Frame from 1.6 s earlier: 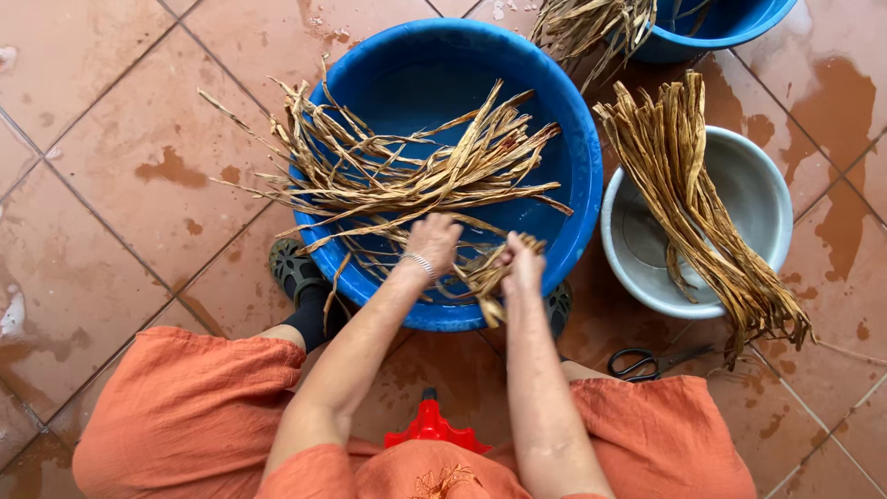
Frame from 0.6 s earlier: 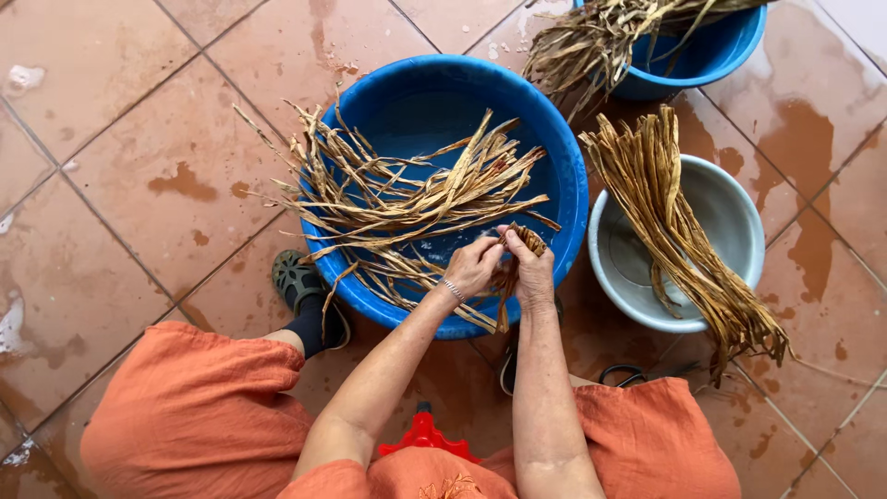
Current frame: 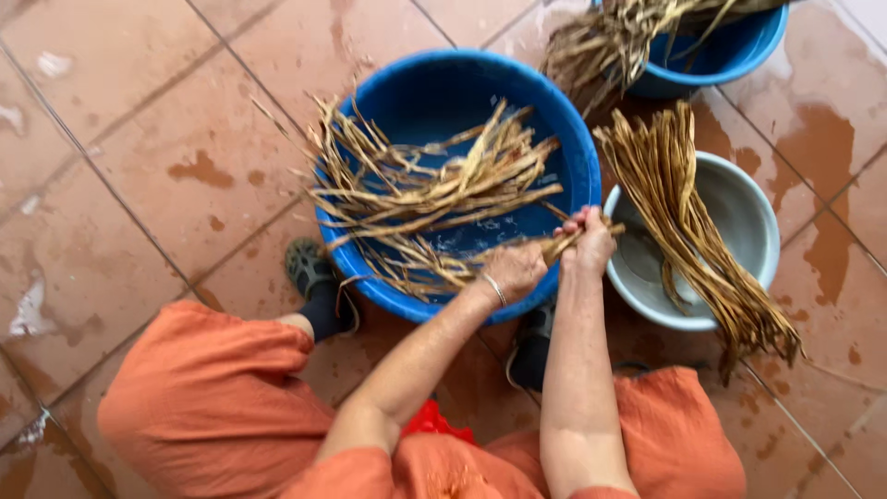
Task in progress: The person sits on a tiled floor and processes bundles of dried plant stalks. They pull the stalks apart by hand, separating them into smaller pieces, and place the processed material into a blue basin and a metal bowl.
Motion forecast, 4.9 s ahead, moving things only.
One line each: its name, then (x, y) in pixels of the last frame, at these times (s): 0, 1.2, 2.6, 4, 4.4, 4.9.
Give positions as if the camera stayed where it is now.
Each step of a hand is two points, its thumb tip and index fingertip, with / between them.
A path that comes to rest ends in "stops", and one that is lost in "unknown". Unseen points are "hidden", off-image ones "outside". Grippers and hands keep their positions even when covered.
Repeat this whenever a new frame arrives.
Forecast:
first bundle of dried stalks: (506, 259) (504, 264) (524, 238) (526, 235) (486, 269) (492, 267)
left hand: (540, 257)/(533, 257) (469, 235)/(470, 226) (522, 206)/(522, 204) (445, 243)/(445, 233) (466, 200)/(468, 189) (438, 267)/(436, 270)
right hand: (604, 200)/(595, 209) (486, 246)/(489, 243) (536, 190)/(530, 182) (568, 172)/(565, 177) (478, 239)/(478, 241) (513, 219)/(512, 225)

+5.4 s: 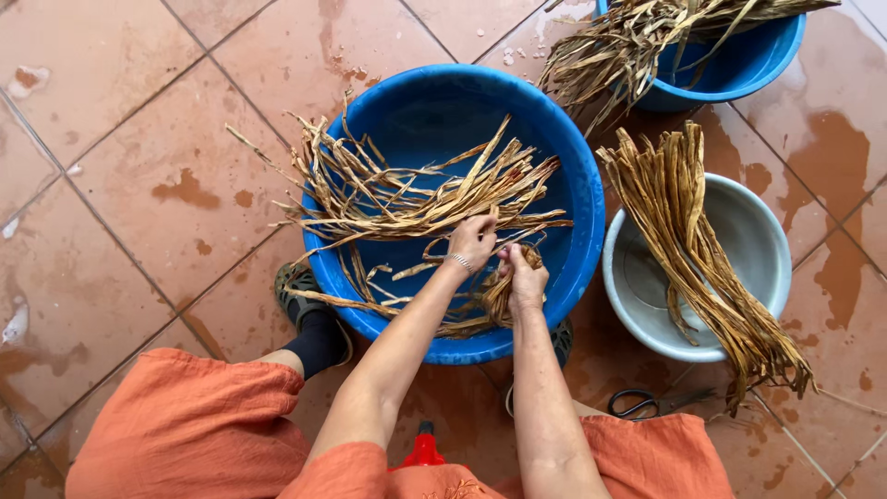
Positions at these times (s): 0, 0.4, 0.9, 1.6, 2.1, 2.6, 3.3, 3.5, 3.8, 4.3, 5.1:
first bundle of dried stalks: (496, 294) (513, 279) (517, 291) (578, 272) (577, 270) (462, 291) (517, 209) (501, 170) (494, 152) (421, 130) (426, 173)
left hand: (495, 235)/(493, 219) (509, 252)/(507, 242) (539, 253)/(531, 256) (548, 307)/(542, 304) (425, 307)/(424, 305) (443, 335)/(446, 283) (540, 236)/(534, 184) (533, 185)/(531, 167) (543, 118)/(526, 149) outside (302, 86)/(313, 95)
right hand: (511, 245)/(507, 247) (517, 243)/(513, 235) (546, 247)/(540, 245) (687, 237)/(689, 238) (709, 223)/(710, 228) (475, 271)/(484, 267) (529, 171)/(528, 168) (517, 244)/(553, 134) (447, 237)/(461, 210) (470, 241)/(474, 239) (580, 253)/(591, 235)

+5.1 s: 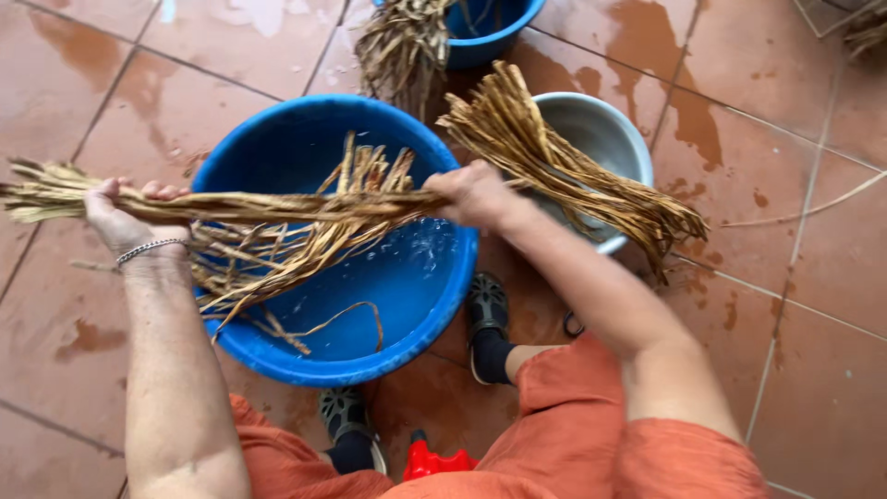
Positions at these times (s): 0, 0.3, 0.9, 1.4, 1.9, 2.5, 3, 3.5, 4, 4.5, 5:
first bundle of dried stalks: (284, 207) (497, 164) (564, 196) (554, 184) stops
loose bunch of dried stalks: (308, 247) (308, 247) (308, 247) (295, 252) (278, 248) (282, 277) (277, 262) (295, 268) stops
thin bundle of dried stalks: hidden hidden hidden hidden hidden hidden hidden (392, 275) (425, 278) (440, 280) (425, 292)
left hand: (116, 177)/(133, 180) (385, 124)/(384, 131) (390, 218)/(395, 214) (335, 286)/(289, 229) (287, 259)/(285, 252) (370, 253)/(366, 242) (361, 249)/(359, 244) (393, 263)/(401, 260) (418, 289)/(418, 294) (359, 293)/(361, 293) (361, 297)/(341, 267)
right hand: (436, 214)/(437, 195) (654, 189)/(659, 180) (654, 256)/(663, 245) (579, 231)/(583, 211) (367, 322)/(368, 297) (404, 247)/(402, 245) (407, 232)/(399, 236) (399, 238)/(395, 238) (480, 183)/(475, 181) (502, 159)/(500, 162) (436, 227)/(439, 236)

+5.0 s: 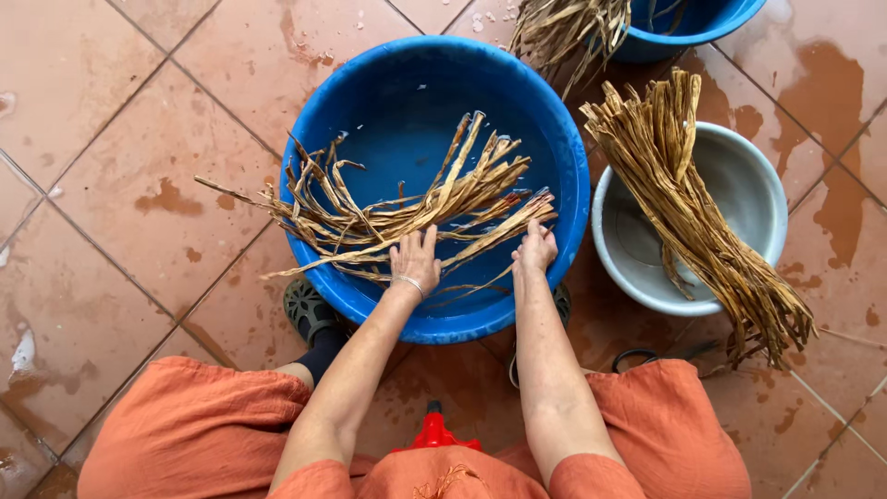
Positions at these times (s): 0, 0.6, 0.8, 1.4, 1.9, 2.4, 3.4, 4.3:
thin bundle of dried stalks: (499, 274) (506, 235) (506, 227) (548, 247) (528, 274) (479, 244) (495, 237) (558, 257)
left hand: (440, 258)/(432, 222) (513, 232)/(512, 236) (516, 228)/(515, 239) (465, 283)/(461, 286) (431, 292)/(427, 282) (418, 276)/(408, 263) (500, 231)/(493, 231) (511, 291)/(504, 290)
right hand: (535, 215)/(534, 224) (529, 211)/(511, 206) (538, 200)/(519, 206) (737, 155)/(722, 151) (556, 190)/(560, 195) (505, 231)/(511, 231) (513, 211)/(497, 206) (692, 180)/(695, 170)

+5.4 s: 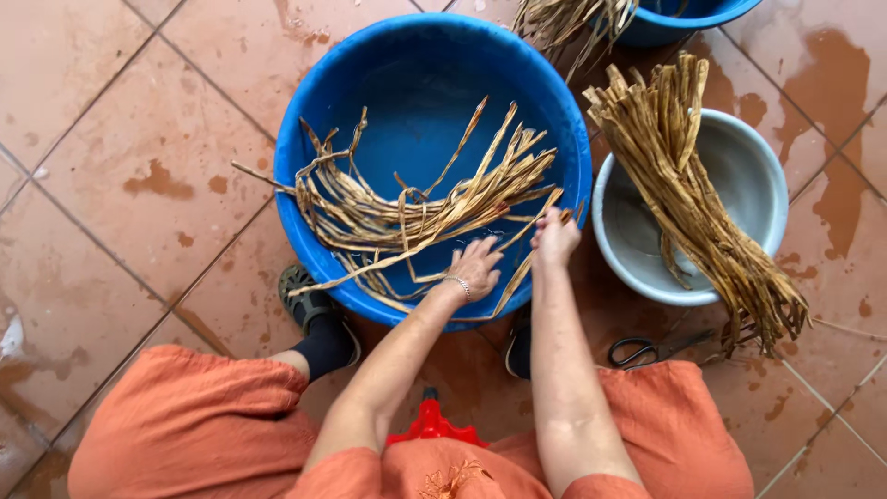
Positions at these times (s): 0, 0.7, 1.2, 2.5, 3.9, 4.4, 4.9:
loose bunch of dried stalks: (427, 218) (427, 218) (427, 218) (427, 218) (418, 202) (426, 208) (426, 208)
thin bundle of dried stalks: (516, 280) (493, 288) (499, 273) (549, 251) (483, 268) (518, 259) (528, 234)
left hand: (491, 275)/(498, 259) (459, 269)/(468, 259) (491, 236)/(493, 224) (499, 277)/(493, 278) (422, 256)/(424, 244) (514, 212)/(514, 206) (534, 235)/(525, 239)
right hand: (553, 206)/(552, 210) (523, 228)/(517, 230) (503, 218)/(506, 215) (722, 168)/(719, 165) (487, 237)/(495, 236) (528, 197)/(523, 189) (588, 179)/(572, 187)

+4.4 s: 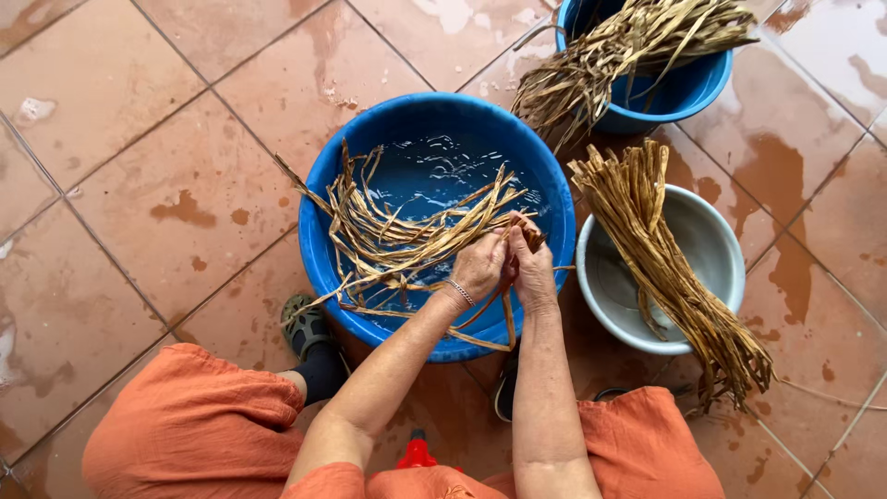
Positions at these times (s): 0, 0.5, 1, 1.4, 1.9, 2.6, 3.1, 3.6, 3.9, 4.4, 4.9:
thin bundle of dried stalks: (506, 284) (514, 267) (536, 280) (569, 263) (507, 256) (482, 307) (489, 281) (489, 282) (477, 278) (500, 285) (550, 273)
left hand: (502, 243)/(501, 239) (519, 265)/(511, 271) (491, 312)/(483, 315) (448, 312)/(445, 314) (452, 310)/(453, 278) (479, 261)/(478, 251) (468, 270)/(475, 262) (489, 254)/(490, 254) (497, 264)/(490, 268) (502, 301)/(493, 303) (431, 308)/(426, 309)
right hand: (513, 228)/(509, 222) (565, 220)/(551, 226) (661, 205)/(661, 204) (753, 197)/(751, 199) (604, 204)/(591, 205) (481, 268)/(484, 273) (512, 237)/(500, 236) (500, 240)/(490, 234) (507, 237)/(495, 245) (592, 223)/(588, 225) (704, 218)/(695, 214)

